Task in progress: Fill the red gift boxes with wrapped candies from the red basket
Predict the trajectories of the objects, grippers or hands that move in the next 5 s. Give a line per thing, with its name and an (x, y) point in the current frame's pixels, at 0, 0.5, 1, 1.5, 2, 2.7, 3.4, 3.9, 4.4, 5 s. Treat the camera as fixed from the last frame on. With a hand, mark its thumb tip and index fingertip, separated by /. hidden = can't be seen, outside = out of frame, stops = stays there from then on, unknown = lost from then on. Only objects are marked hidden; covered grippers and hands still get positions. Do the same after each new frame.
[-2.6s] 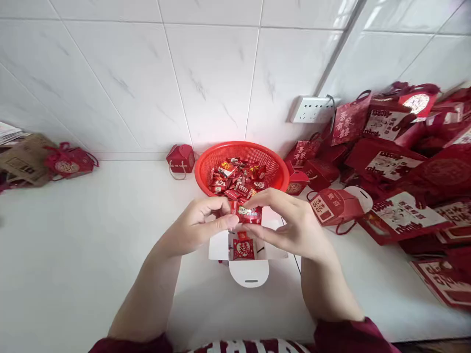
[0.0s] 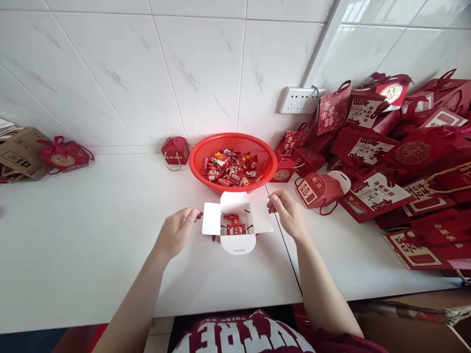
red gift box with white flaps: (237, 225) (238, 230) (239, 239) (238, 241) (241, 244) (242, 233) (243, 233) (241, 235) (174, 196) (153, 148)
left hand: (196, 210)/(203, 217) (222, 254)/(223, 245) (222, 240)/(217, 231) (225, 237)/(216, 213) (233, 239)/(236, 224) (222, 237)/(231, 228) (248, 227)/(238, 201) (248, 245)/(238, 216) (174, 192)/(173, 181) (162, 146)/(144, 134)
right hand: (273, 196)/(270, 201) (265, 209)/(271, 218) (253, 216)/(245, 200) (245, 241)/(234, 224) (258, 220)/(252, 204) (260, 236)/(252, 213) (249, 228)/(236, 216) (246, 224)/(236, 221) (249, 223)/(243, 213) (246, 224)/(242, 215)

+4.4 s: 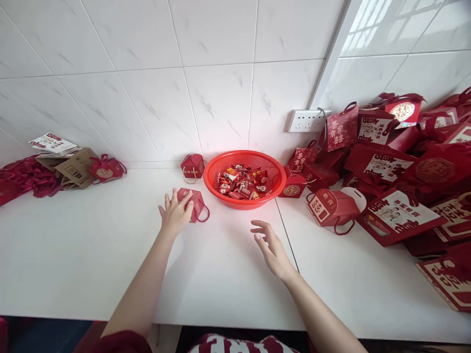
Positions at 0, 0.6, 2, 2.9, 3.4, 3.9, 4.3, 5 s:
red gift box with white flaps: (191, 205) (177, 162) (191, 149) stops
red gift box with white flaps: (294, 184) (294, 184) (294, 184) (294, 184) (294, 184) (294, 184) (287, 184) (289, 173)
left hand: (191, 202)/(190, 192) (183, 162)/(171, 152) (200, 147)/(190, 141) (199, 203)/(197, 194) (202, 206)/(198, 197) stops
right hand: (257, 234)/(252, 224) (255, 236)/(251, 227) (259, 231)/(255, 225) (259, 241)/(255, 237) unknown

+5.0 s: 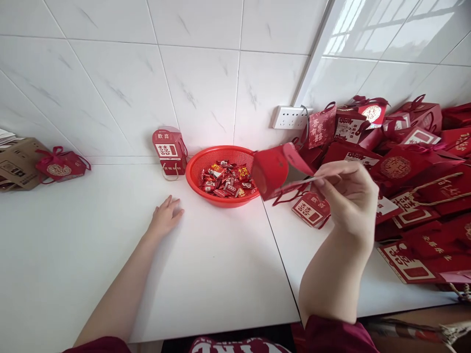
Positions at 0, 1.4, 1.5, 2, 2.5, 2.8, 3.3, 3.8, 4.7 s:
red gift box with white flaps: (278, 172) (227, 237) (227, 238) (231, 238) (236, 243) (235, 243) (231, 238) (235, 250) (246, 264)
left hand: (182, 208)/(179, 199) (210, 238)/(207, 244) (208, 237)/(205, 248) (208, 240)/(209, 251) (219, 249)/(228, 234) (219, 256)/(229, 258) (218, 247)/(228, 224) (232, 282)/(220, 268) (238, 292)/(245, 258)
right hand: (318, 181)/(327, 173) (244, 245)/(241, 243) (246, 244)/(239, 239) (248, 228)/(259, 233) (246, 228)/(259, 238) (247, 230)/(259, 241) (244, 235)/(255, 247) (247, 233)/(238, 230) (250, 235)/(242, 234)

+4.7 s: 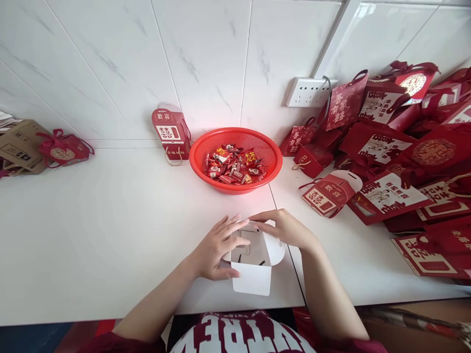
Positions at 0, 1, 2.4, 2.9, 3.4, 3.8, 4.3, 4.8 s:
red gift box with white flaps: (251, 251) (238, 231) (231, 211) (230, 213) (232, 214) (234, 216) (236, 217) (235, 225)
red candy packet with bride and groom print: (222, 155) (222, 155) (222, 155) (222, 155) (219, 156) (233, 150) (262, 157) (235, 170)
left hand: (243, 279)/(250, 245) (233, 251)/(227, 233) (230, 233)/(213, 187) (230, 236)/(219, 192) (230, 236)/(219, 192) unknown
right hand: (256, 223)/(247, 222) (253, 220)/(243, 199) (263, 191)/(258, 187) (217, 156)/(219, 152) (215, 155)/(219, 152) (233, 149)/(234, 149) (257, 164)/(257, 146) (233, 190)/(235, 174)

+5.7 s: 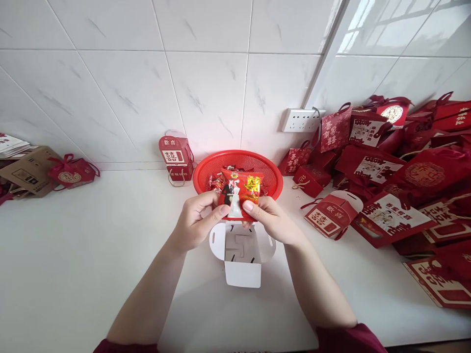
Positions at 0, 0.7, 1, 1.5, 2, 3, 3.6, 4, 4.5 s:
red candy packet with bride and groom print: (241, 195) (242, 208) (232, 197) (240, 201) (244, 209) (237, 221) (240, 243) (237, 247) (237, 252)
left hand: (229, 207)/(222, 216) (238, 228)/(238, 227) (234, 211)/(235, 212) (238, 217)/(232, 230) (245, 226)/(234, 239) (238, 217)/(227, 229) (226, 241)/(225, 242) (231, 263)/(230, 241) (235, 266)/(234, 241)
right hand: (242, 204)/(245, 225) (241, 225)/(254, 245) (245, 211)/(244, 231) (237, 220)/(230, 238) (257, 196)/(255, 222) (243, 207)/(246, 215) (252, 232)/(246, 228) (245, 242)/(238, 237) (240, 258)/(233, 249)

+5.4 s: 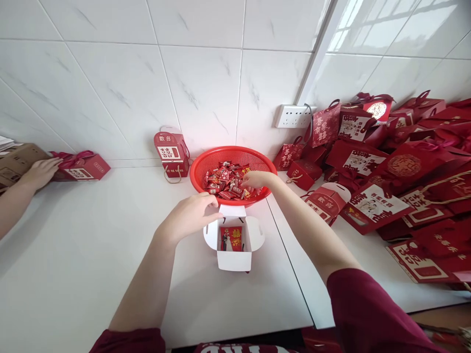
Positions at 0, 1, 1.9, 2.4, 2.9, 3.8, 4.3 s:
red candy bar with pale dots: hidden hidden hidden hidden (246, 180) (283, 234) (283, 234)
red gift box with gold lettering pattern: hidden hidden (166, 170) (166, 170) (166, 170) (175, 182) (185, 189)
left hand: (223, 213)/(217, 213) (207, 197)/(213, 197) (207, 197)/(213, 196) (206, 197)/(212, 196) (189, 176)/(188, 167) (169, 173)/(172, 170) (165, 173)/(170, 163)
right hand: (241, 184)/(245, 187) (241, 195)/(227, 190) (235, 190)/(227, 182) (226, 177)/(227, 177) (240, 186)/(240, 190) (266, 178)/(263, 179) (265, 178)/(262, 181)

